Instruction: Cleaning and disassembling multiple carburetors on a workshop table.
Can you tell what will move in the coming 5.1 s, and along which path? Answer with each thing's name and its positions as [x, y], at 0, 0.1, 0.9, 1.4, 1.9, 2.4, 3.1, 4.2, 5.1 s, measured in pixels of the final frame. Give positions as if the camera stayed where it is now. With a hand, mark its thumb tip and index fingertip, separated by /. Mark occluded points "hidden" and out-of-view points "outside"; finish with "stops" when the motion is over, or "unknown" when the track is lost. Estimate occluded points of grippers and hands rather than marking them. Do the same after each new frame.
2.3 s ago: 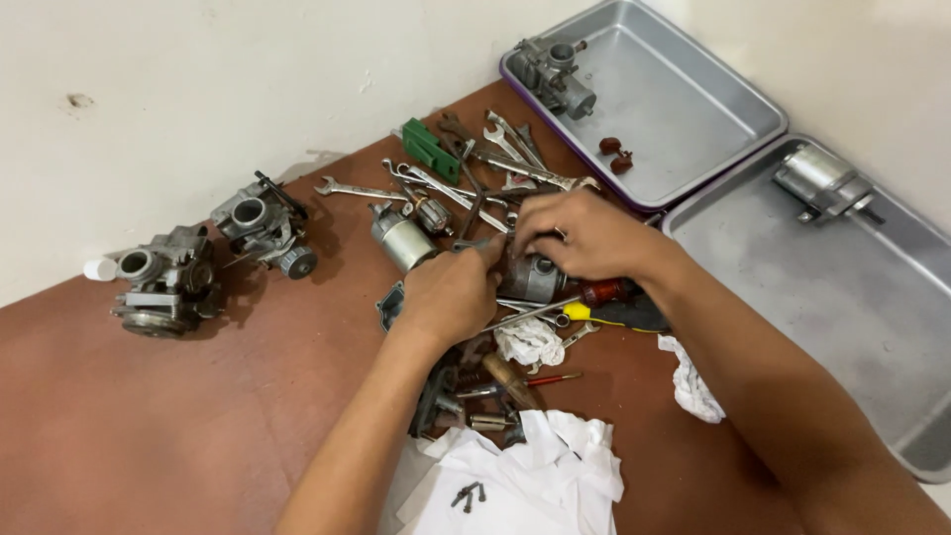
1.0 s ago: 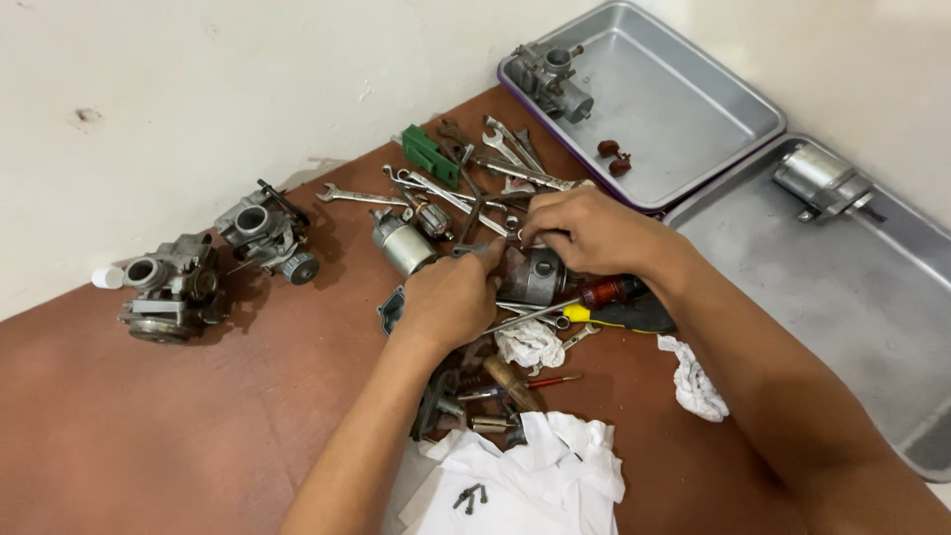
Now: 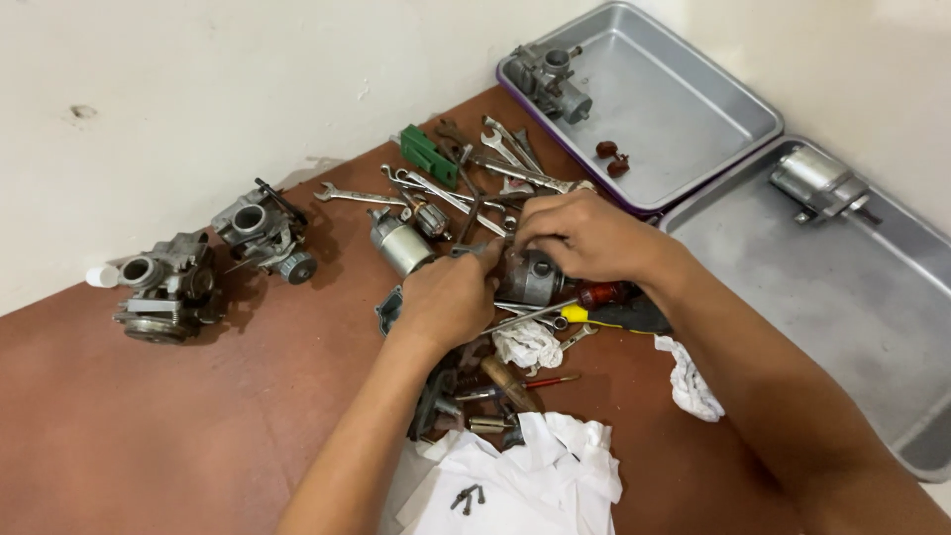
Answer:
open grey carburetor body: [434, 397] [434, 397] [434, 397] [434, 397] [434, 397] [434, 397] [434, 397] [434, 397] [409, 392]
left hand: [488, 283]/[500, 253] [490, 284]/[499, 251] [489, 287]/[497, 249] [487, 285]/[497, 248] [488, 286]/[498, 246] [487, 290]/[499, 251] [499, 292]/[493, 237] [443, 422]/[412, 280] [400, 459]/[407, 376]
right hand: [543, 246]/[523, 245] [545, 248]/[524, 247] [538, 261]/[518, 257] [543, 250]/[522, 246] [543, 257]/[517, 262] [542, 256]/[519, 258] [544, 230]/[521, 228] [546, 252]/[527, 236] [497, 334]/[473, 324]

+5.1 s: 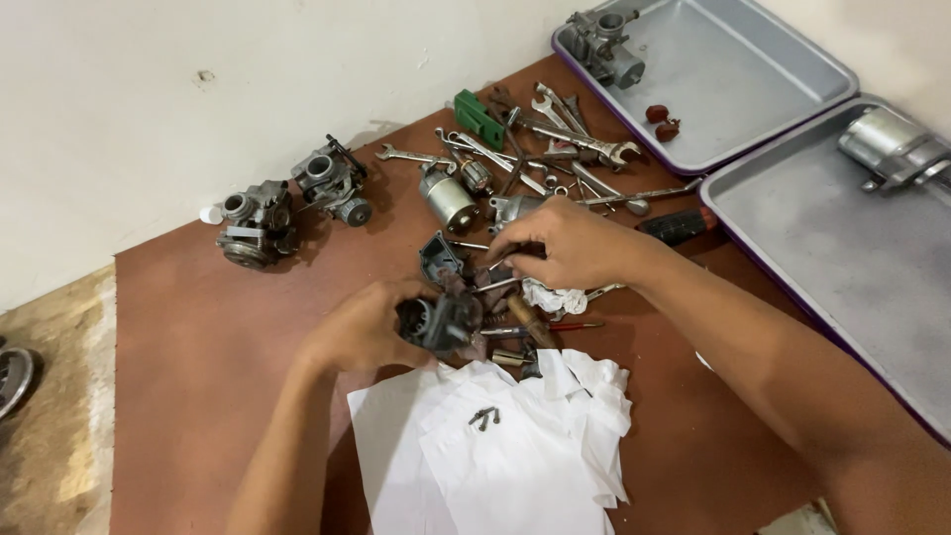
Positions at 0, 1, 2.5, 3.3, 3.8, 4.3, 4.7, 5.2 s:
open grey carburetor body: [438, 321] [420, 307] [421, 308] [426, 312] [427, 311] [424, 310] stops
left hand: [426, 372]/[438, 308] [413, 352]/[422, 298] [413, 349]/[423, 299] [419, 357]/[426, 305] [420, 356]/[428, 305] [419, 354]/[426, 303] [414, 352]/[425, 300] [409, 347]/[422, 298]
right hand: [515, 269]/[495, 261] [469, 293]/[459, 292] [461, 288]/[461, 292] [457, 295]/[467, 305] [460, 294]/[470, 304] [462, 291]/[466, 300] [466, 292]/[462, 298] [470, 289]/[465, 292]

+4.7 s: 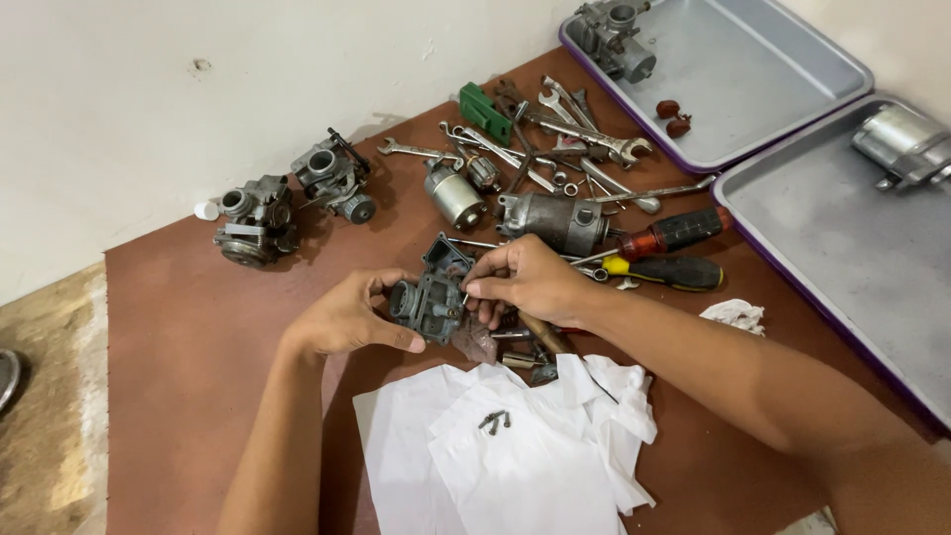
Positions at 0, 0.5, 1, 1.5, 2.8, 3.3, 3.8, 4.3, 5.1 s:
small thin metal pin: [465, 297] [470, 293] [473, 287] hidden [457, 290] [461, 266] [464, 244] hidden hidden
right hand: [471, 289]/[467, 296] [476, 286]/[470, 289] [479, 291]/[475, 278] [481, 293]/[472, 282] [465, 296]/[461, 275] [475, 302]/[467, 292] [477, 255]/[467, 239] [470, 274]/[468, 267] [469, 289]/[465, 286]

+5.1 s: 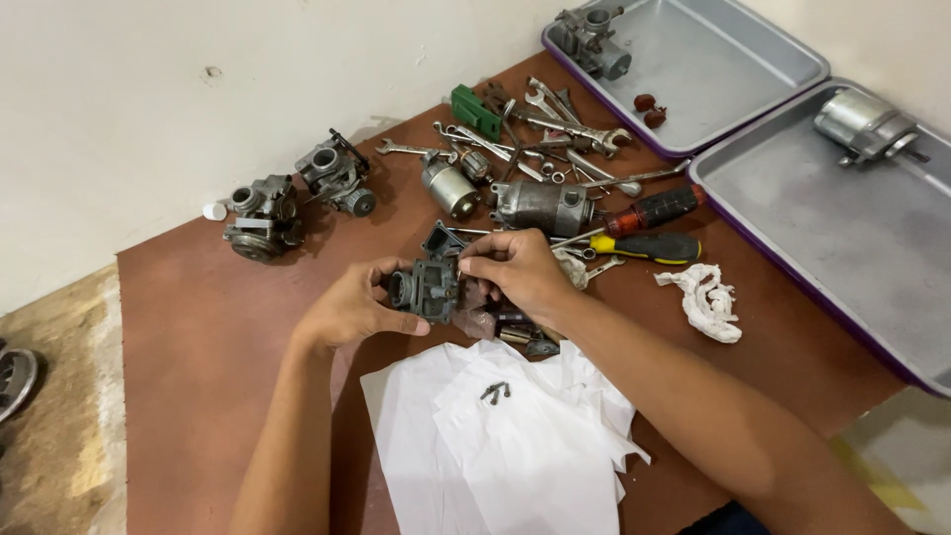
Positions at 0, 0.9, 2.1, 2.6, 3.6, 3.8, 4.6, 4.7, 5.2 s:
right hand: [463, 267]/[459, 265] [459, 270]/[459, 267] [462, 291]/[459, 264] [463, 295]/[453, 270] [455, 309]/[451, 279] [455, 309]/[453, 279] [454, 310]/[458, 281] [454, 313]/[457, 284] [460, 311]/[454, 290]

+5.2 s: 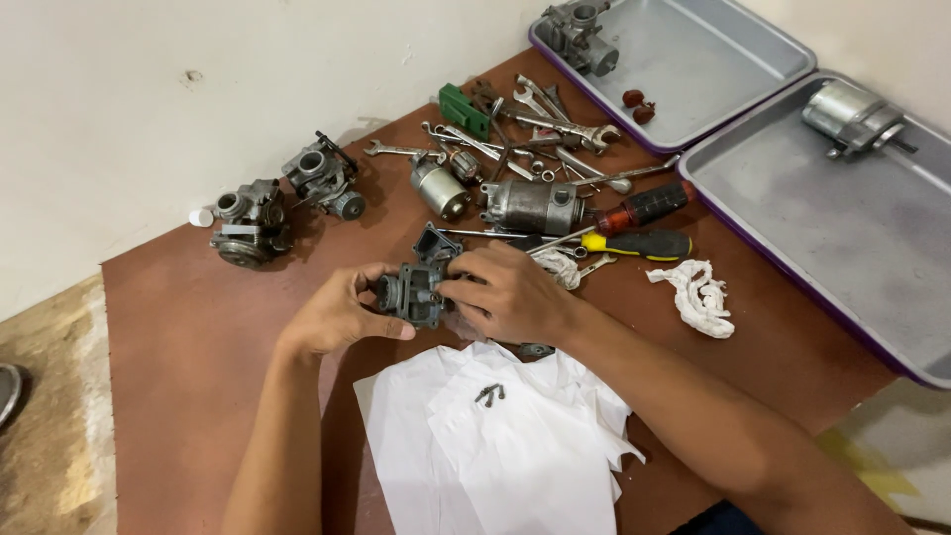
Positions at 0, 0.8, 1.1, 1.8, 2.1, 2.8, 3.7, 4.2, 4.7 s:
open grey carburetor body: [412, 294] [415, 298] [413, 300] [414, 298] [413, 297] [413, 295] [406, 298] [402, 297] [373, 295]
left hand: [412, 337]/[412, 283] [412, 342]/[417, 286] [413, 343]/[419, 290] [410, 342]/[418, 286] [412, 340]/[418, 286] [414, 338]/[416, 284] [402, 340]/[409, 289] [395, 341]/[398, 295] [372, 336]/[374, 291]
right hand: [452, 313]/[446, 292] [452, 321]/[443, 285] [452, 322]/[447, 296] [472, 278]/[468, 265] [451, 323]/[447, 285] [451, 313]/[456, 288] [529, 209]/[525, 198] [567, 239]/[562, 227] [521, 304]/[527, 294]

